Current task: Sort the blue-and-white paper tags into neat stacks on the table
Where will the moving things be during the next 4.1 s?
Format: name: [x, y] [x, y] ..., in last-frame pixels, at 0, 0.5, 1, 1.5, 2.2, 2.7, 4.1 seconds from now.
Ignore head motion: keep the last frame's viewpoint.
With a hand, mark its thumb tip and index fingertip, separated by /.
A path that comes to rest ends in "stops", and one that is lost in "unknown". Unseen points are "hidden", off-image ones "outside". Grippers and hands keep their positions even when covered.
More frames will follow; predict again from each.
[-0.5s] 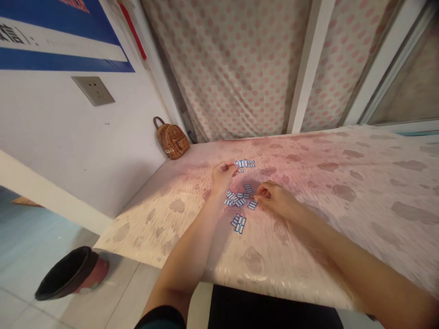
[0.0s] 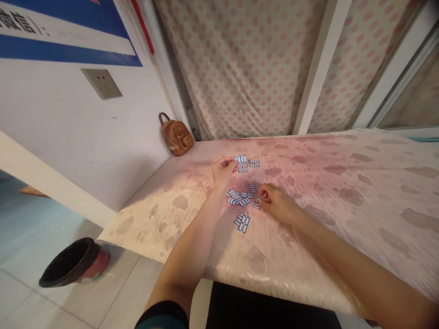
small bunch of blue-and-white paper tags: [241, 159] [242, 157] [244, 159] [245, 160] [246, 163] [247, 163] [267, 178]
blue-and-white paper tag: [257, 204] [256, 201] [255, 197] [254, 194] [258, 199] [259, 198] [263, 202]
left hand: [238, 161]/[237, 160] [238, 160]/[238, 159] [241, 161]/[239, 160] [243, 162]/[241, 161] [244, 164]/[243, 163] [244, 164]/[243, 164] [262, 178]/[262, 176]
right hand: [261, 200]/[259, 196] [249, 201]/[242, 200] [245, 206]/[237, 202] [252, 197]/[249, 192] [255, 200]/[255, 200] [255, 201]/[255, 199] [278, 179]/[278, 184]

